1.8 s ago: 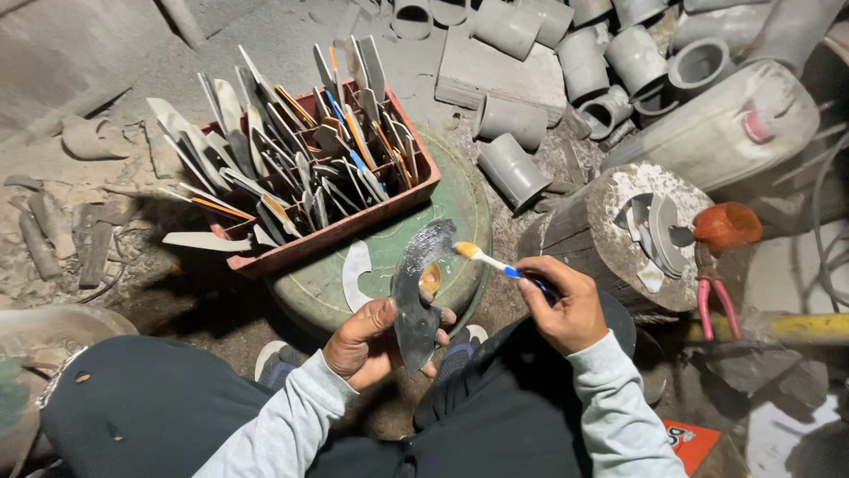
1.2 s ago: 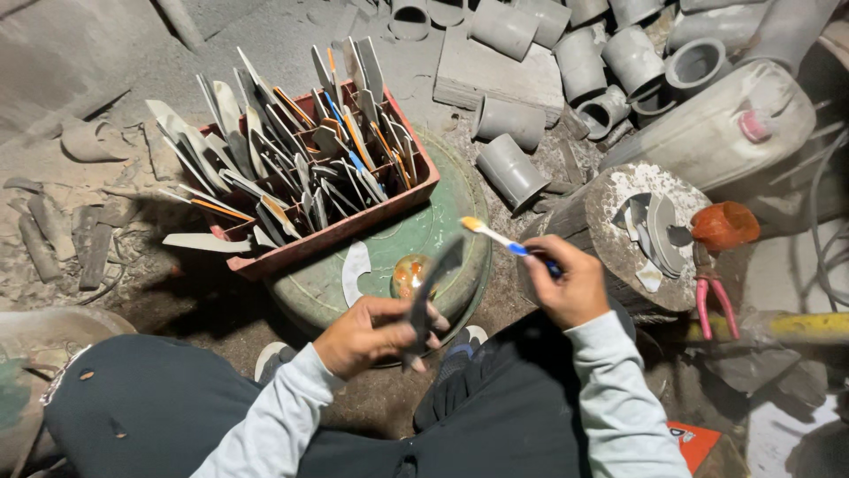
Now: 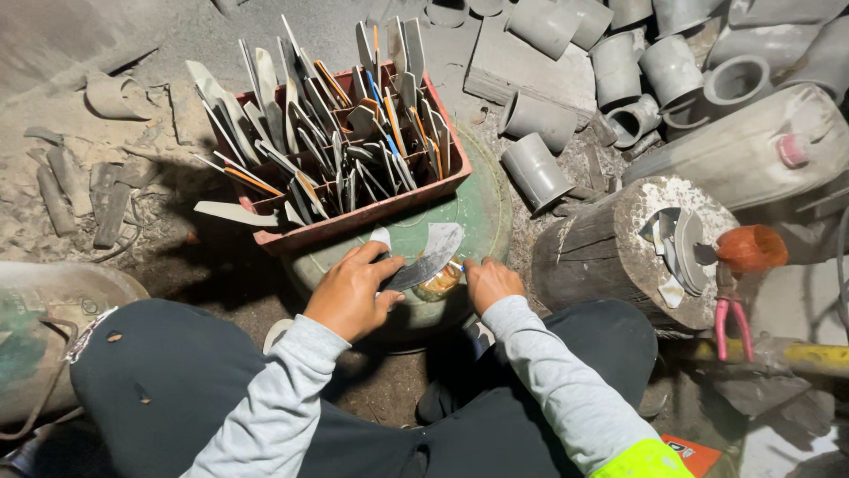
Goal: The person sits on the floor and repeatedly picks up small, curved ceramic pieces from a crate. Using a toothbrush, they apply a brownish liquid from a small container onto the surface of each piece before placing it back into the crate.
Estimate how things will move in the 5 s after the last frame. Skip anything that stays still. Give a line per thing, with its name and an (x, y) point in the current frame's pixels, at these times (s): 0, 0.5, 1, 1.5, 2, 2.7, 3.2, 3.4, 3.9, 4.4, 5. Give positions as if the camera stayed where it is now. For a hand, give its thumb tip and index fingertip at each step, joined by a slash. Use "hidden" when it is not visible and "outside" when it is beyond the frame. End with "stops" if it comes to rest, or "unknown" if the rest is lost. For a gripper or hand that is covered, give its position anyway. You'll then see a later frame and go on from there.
blue and white toothbrush: (459, 267) (479, 285) (497, 294) (498, 282) (499, 292) (528, 266) (509, 276) (464, 315) (522, 242) (498, 260) (497, 264)
dark gray curved piece: (427, 262) (425, 257) (422, 267) (432, 280) (441, 287) (451, 286) (443, 279) (442, 275) (396, 234) (244, 214) hidden
left hand: (398, 298)/(401, 261) (397, 295)/(397, 258) (391, 304)/(395, 268) (397, 308)/(409, 273) (401, 314)/(418, 279) (398, 309)/(422, 278) (400, 308)/(415, 275) (404, 309)/(414, 274) (354, 280)/(361, 238) (214, 179)/(247, 161) (270, 186)/(280, 138)
right hand: (476, 273)/(473, 269) (504, 292)/(502, 282) (527, 313)/(521, 302) (523, 301)/(513, 286) (541, 300)/(530, 282) (544, 284)/(540, 269) (536, 298)/(529, 280) (498, 332)/(489, 310) (535, 263)/(533, 253) (519, 278)/(520, 268) (518, 278)/(517, 265)

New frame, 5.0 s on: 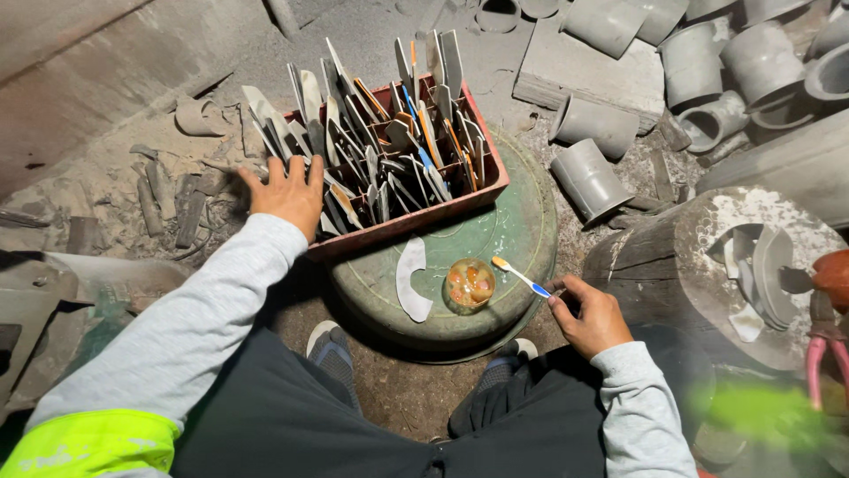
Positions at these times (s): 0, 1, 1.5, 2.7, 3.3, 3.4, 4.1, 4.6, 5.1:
blue and white toothbrush: (529, 283) (525, 276) (522, 279) (521, 283) (518, 282) (518, 283) (488, 277) (484, 280) (488, 284)
white curved piece: (406, 279) (406, 279) (406, 279) (406, 279) (406, 279) (406, 279) (407, 266) (423, 267) (416, 269)
left hand: (304, 203)/(314, 158) (274, 234)/(266, 222) (278, 218)/(266, 206) (254, 190)/(252, 202) (234, 208)/(218, 200) (298, 235)/(296, 230) (409, 284)/(381, 273) (423, 271)/(408, 269) (404, 262)/(403, 272)
right hand: (552, 300)/(552, 284) (547, 293)/(548, 279) (544, 296)/(543, 282) (543, 298)/(541, 284) (541, 298)/(540, 283) (537, 294)/(540, 276) (512, 293)/(502, 277) (502, 297)/(496, 281) (512, 286)/(511, 288)

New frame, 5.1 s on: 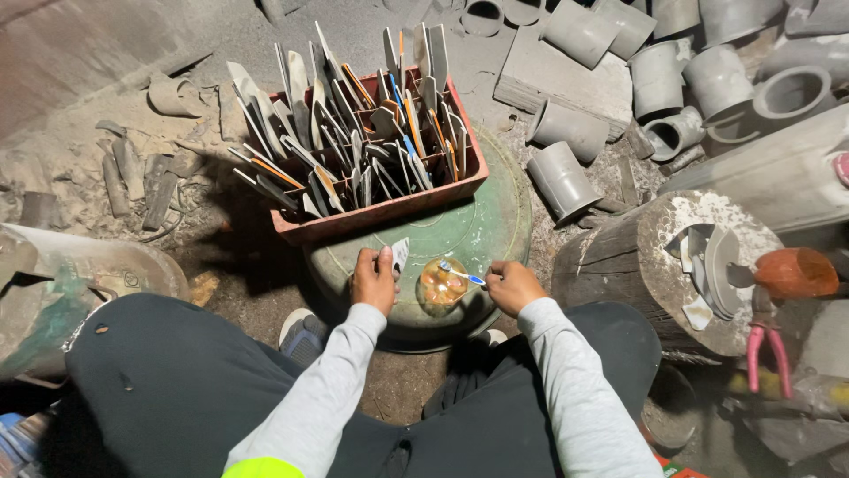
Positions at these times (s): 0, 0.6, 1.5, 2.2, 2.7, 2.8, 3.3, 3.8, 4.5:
blue and white toothbrush: (467, 276) (497, 279) (503, 268) (503, 269) (480, 305) (502, 277) (484, 278) (520, 272) (525, 275)
white curved piece: (398, 259) (381, 257) (414, 272) (412, 267) (415, 261) (411, 264) (416, 270) (420, 259) (457, 302)
left hand: (387, 251)/(384, 262) (355, 246)/(377, 254) (388, 260)/(394, 256) (384, 255)/(392, 249) (384, 253)/(390, 247) (385, 255)/(389, 249) (392, 264)/(393, 252) (380, 254)/(396, 244) (395, 323)/(449, 255)
right hand: (491, 278)/(489, 281) (518, 304)/(511, 297) (516, 293)/(516, 283) (525, 304)/(519, 288) (508, 318)/(504, 305) (513, 310)/(510, 300) (498, 307)/(497, 297) (520, 303)/(505, 301) (521, 313)/(524, 322)

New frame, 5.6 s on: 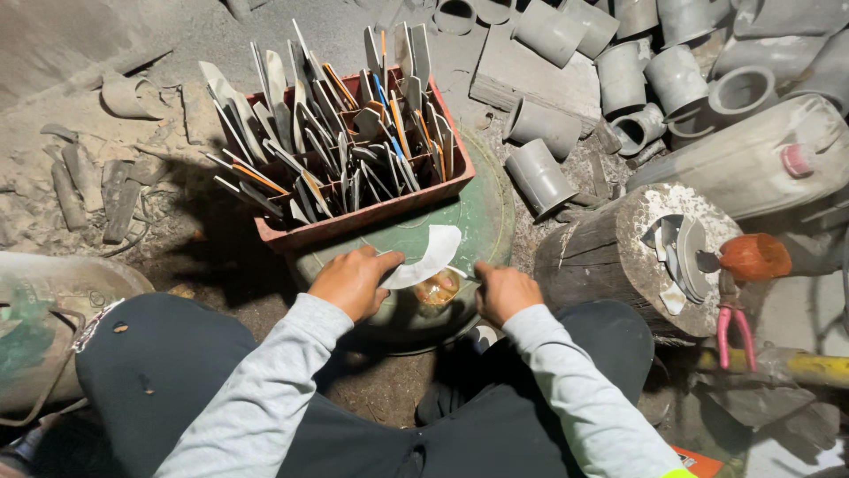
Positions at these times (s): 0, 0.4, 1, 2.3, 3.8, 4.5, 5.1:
blue and white toothbrush: (459, 272) (480, 315) (491, 287) (515, 271) (465, 314) (512, 286) (546, 268)
white curved piece: (427, 263) (427, 253) (442, 276) (459, 292) (453, 268) (460, 302) (468, 317)
left hand: (383, 294)/(399, 257) (381, 287)/(399, 249) (393, 306)/(414, 270) (390, 321)/(426, 278) (405, 307)/(421, 269) (393, 316)/(430, 288) (418, 328)/(437, 248)
right hand: (481, 293)/(480, 276) (505, 335)/(509, 320) (516, 310)/(510, 289) (541, 293)/(532, 274) (497, 340)/(492, 318) (541, 308)/(533, 291) (531, 308)/(529, 273)

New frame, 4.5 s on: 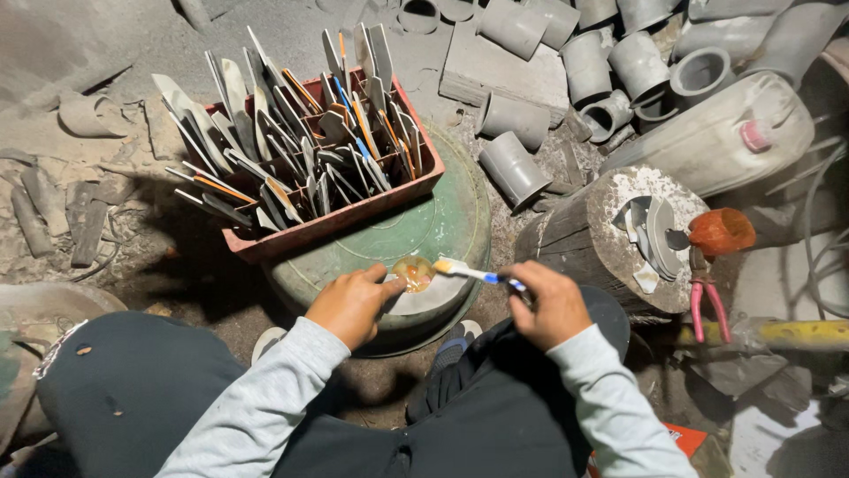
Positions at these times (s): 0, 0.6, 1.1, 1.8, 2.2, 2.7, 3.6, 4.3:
blue and white toothbrush: (482, 275) (511, 254) (444, 304) (525, 283) (492, 292) (486, 297) (481, 303) (482, 306)
white curved piece: (432, 295) (439, 308) (434, 304) (382, 262) (214, 208) (248, 222) hidden hidden
left hand: (368, 315)/(402, 284) (391, 324)/(402, 243) (380, 319)/(393, 255) (332, 288)/(340, 235) (153, 182)/(167, 173) (230, 196)/(238, 172) (252, 198)/(259, 168) (265, 180)/(264, 175)
right hand: (511, 294)/(502, 278) (499, 294)/(495, 260) (477, 323)/(467, 302) (550, 304)/(546, 294) (514, 307)/(509, 294) (509, 311)/(506, 299) stops

